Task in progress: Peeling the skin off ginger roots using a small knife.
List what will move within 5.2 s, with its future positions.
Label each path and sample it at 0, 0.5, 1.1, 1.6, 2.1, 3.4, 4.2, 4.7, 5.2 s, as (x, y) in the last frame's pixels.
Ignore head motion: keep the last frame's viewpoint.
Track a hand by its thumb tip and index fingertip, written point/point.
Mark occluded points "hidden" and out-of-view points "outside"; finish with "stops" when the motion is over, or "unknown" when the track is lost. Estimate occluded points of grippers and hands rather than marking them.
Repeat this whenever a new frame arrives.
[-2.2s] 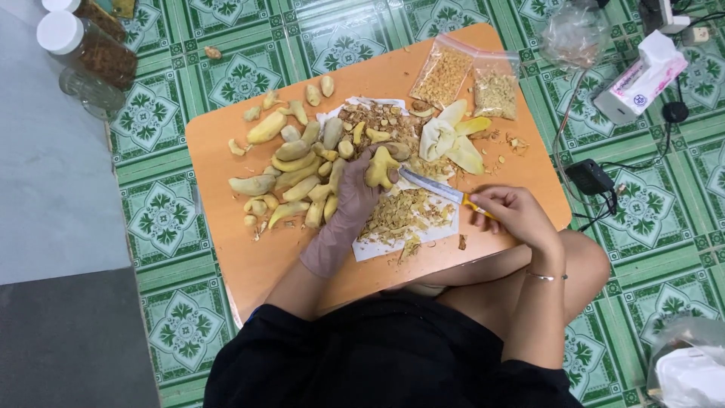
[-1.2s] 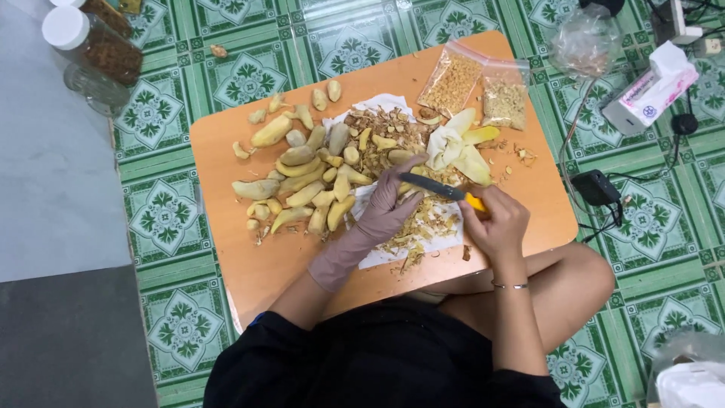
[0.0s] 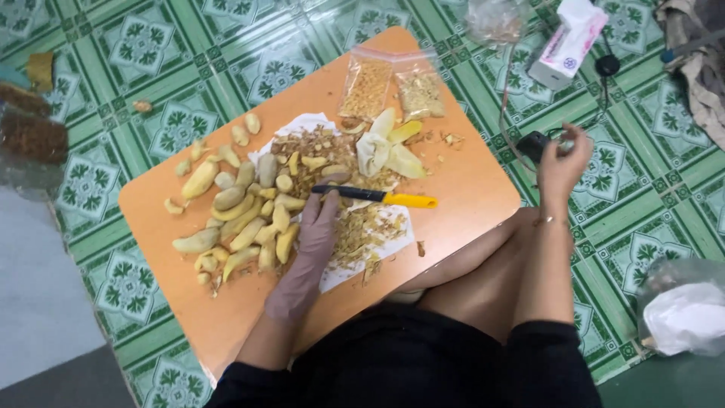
small knife with yellow handle: (376, 196) (378, 195) (378, 195) (380, 197) (377, 201) (381, 203) (401, 191) (373, 215) (378, 215)
black power adapter: (536, 147) (536, 149) (529, 150) (531, 152) (531, 153) (533, 164) stops
left hand: (338, 186)/(338, 174) (337, 186)/(342, 179) (334, 189)/(341, 179) (334, 191)/(343, 182) (330, 193)/(338, 185) (337, 201)/(343, 189) (338, 216)/(334, 198) (342, 211)/(340, 189) (341, 212)/(342, 188)
right hand: (551, 145)/(560, 131) (544, 156)/(553, 148) (545, 153)/(549, 151) (547, 156)/(552, 153) (547, 155)/(555, 154) (546, 151)/(547, 154) (411, 211)/(410, 203) (379, 225)/(390, 213) (384, 226)/(396, 215)

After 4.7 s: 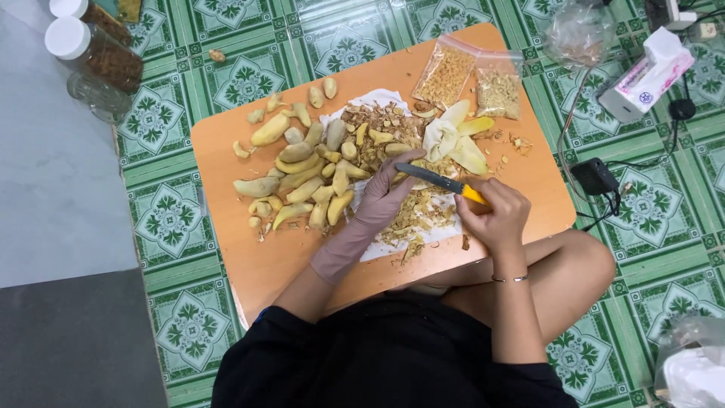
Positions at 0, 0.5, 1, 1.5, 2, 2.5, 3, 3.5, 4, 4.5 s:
small knife with yellow handle: (450, 185) (454, 186) (453, 185) (437, 178) (433, 175) (433, 178) (466, 175) (450, 184) stops
left hand: (421, 175)/(425, 153) (422, 175)/(426, 153) (420, 176)/(429, 158) (425, 173)/(415, 183) (417, 175)/(423, 167) (424, 183)/(429, 171) (417, 172)/(420, 158) (426, 180)/(426, 168) (427, 183)/(429, 165) (430, 183)/(433, 166)
right hand: (454, 195)/(466, 186) (459, 197)/(472, 190) (457, 195)/(470, 189) (444, 188)/(455, 184) (441, 187)/(450, 182) (442, 187)/(450, 183) (469, 185)/(470, 186) (454, 193)/(465, 188) stops

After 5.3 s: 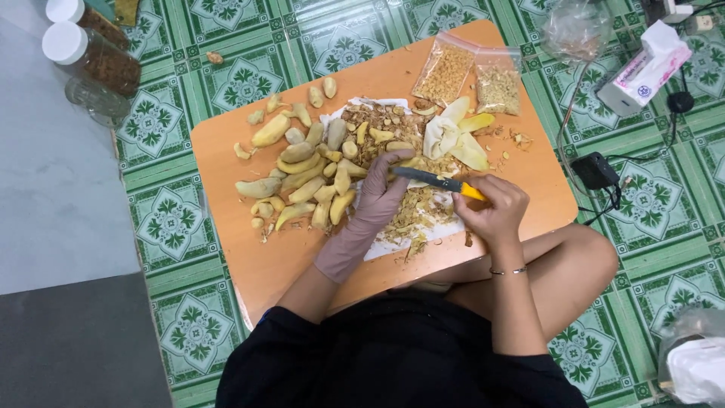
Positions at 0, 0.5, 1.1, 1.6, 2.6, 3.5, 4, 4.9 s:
small knife with yellow handle: (449, 185) (451, 179) (451, 179) (449, 182) (443, 182) (478, 159) (453, 178) (449, 179)
left hand: (411, 170)/(412, 150) (411, 169)/(410, 152) (410, 170)/(411, 154) (410, 174)/(413, 163) (414, 178)/(415, 169) (422, 181)/(428, 164) (405, 171)/(399, 143) (403, 168)/(396, 141)
right hand: (452, 193)/(465, 187) (454, 188)/(467, 185) (456, 188)/(467, 185) (453, 190)/(465, 186) (446, 189)/(457, 182) (480, 170)/(481, 172) (457, 186)/(473, 185) (454, 187)/(471, 185)

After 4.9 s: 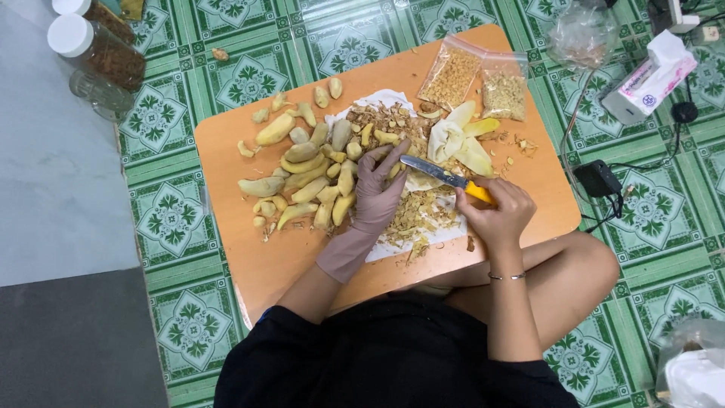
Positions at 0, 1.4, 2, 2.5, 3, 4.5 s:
small knife with yellow handle: (454, 180) (472, 169) (456, 186) (453, 185) (448, 186) (468, 162)
left hand: (408, 168)/(403, 141) (400, 167)/(399, 140) (407, 174)/(412, 161) (416, 180)/(417, 166) (416, 181)/(418, 169) (402, 169)/(407, 151)
right hand: (459, 188)/(476, 187) (477, 180)/(487, 182) (467, 192)/(474, 195) (463, 192)/(472, 195) (457, 195)/(468, 192) (472, 181)/(484, 173)

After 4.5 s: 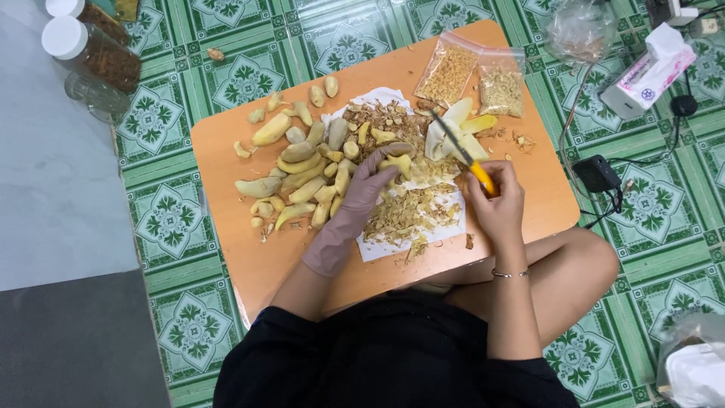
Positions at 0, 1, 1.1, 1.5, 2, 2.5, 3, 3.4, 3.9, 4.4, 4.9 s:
small knife with yellow handle: (467, 158) (430, 186) (432, 184) (439, 186) (483, 149) (467, 143) (452, 160) (445, 171) stops
branched yellow ginger piece: (398, 164) hidden hidden hidden (312, 176) stops
oblong greyish ginger piece: (336, 134) (336, 134) (336, 134) (342, 115) (402, 154) (406, 151) stops
left hand: (399, 165)/(405, 148) (324, 136)/(325, 128) (336, 129)/(327, 121) (349, 121)/(333, 108) (412, 166)/(404, 122) (415, 177)/(404, 127) (413, 179)/(409, 135) (410, 174)/(409, 134) (411, 172)/(411, 141) (411, 171)/(410, 133) (413, 175)/(411, 134)
right hand: (471, 177)/(482, 169) (440, 197)/(445, 184) (441, 197)/(448, 184) (452, 200)/(464, 187) (484, 172)/(492, 155) (473, 164)/(470, 147) (456, 171)/(458, 163) (451, 177)/(452, 174) (450, 178)/(452, 174) (453, 179)/(456, 179) (452, 181)/(458, 182)

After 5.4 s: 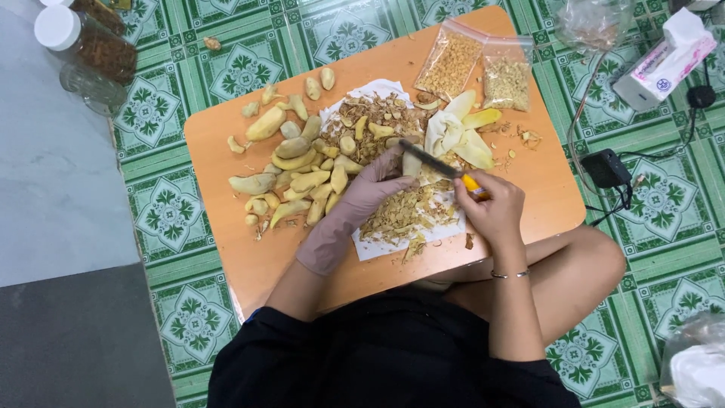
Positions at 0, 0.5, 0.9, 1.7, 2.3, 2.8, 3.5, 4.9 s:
small knife with yellow handle: (451, 172) (444, 178) (461, 160) (445, 182) (444, 185) (442, 185) (441, 183) (454, 168)
right hand: (456, 185)/(461, 185) (452, 189)/(458, 189) (466, 174)/(470, 173) (454, 190)/(460, 191) (452, 194)/(460, 195) (452, 195)/(460, 194) (452, 193)/(462, 189) (465, 184)/(465, 173)

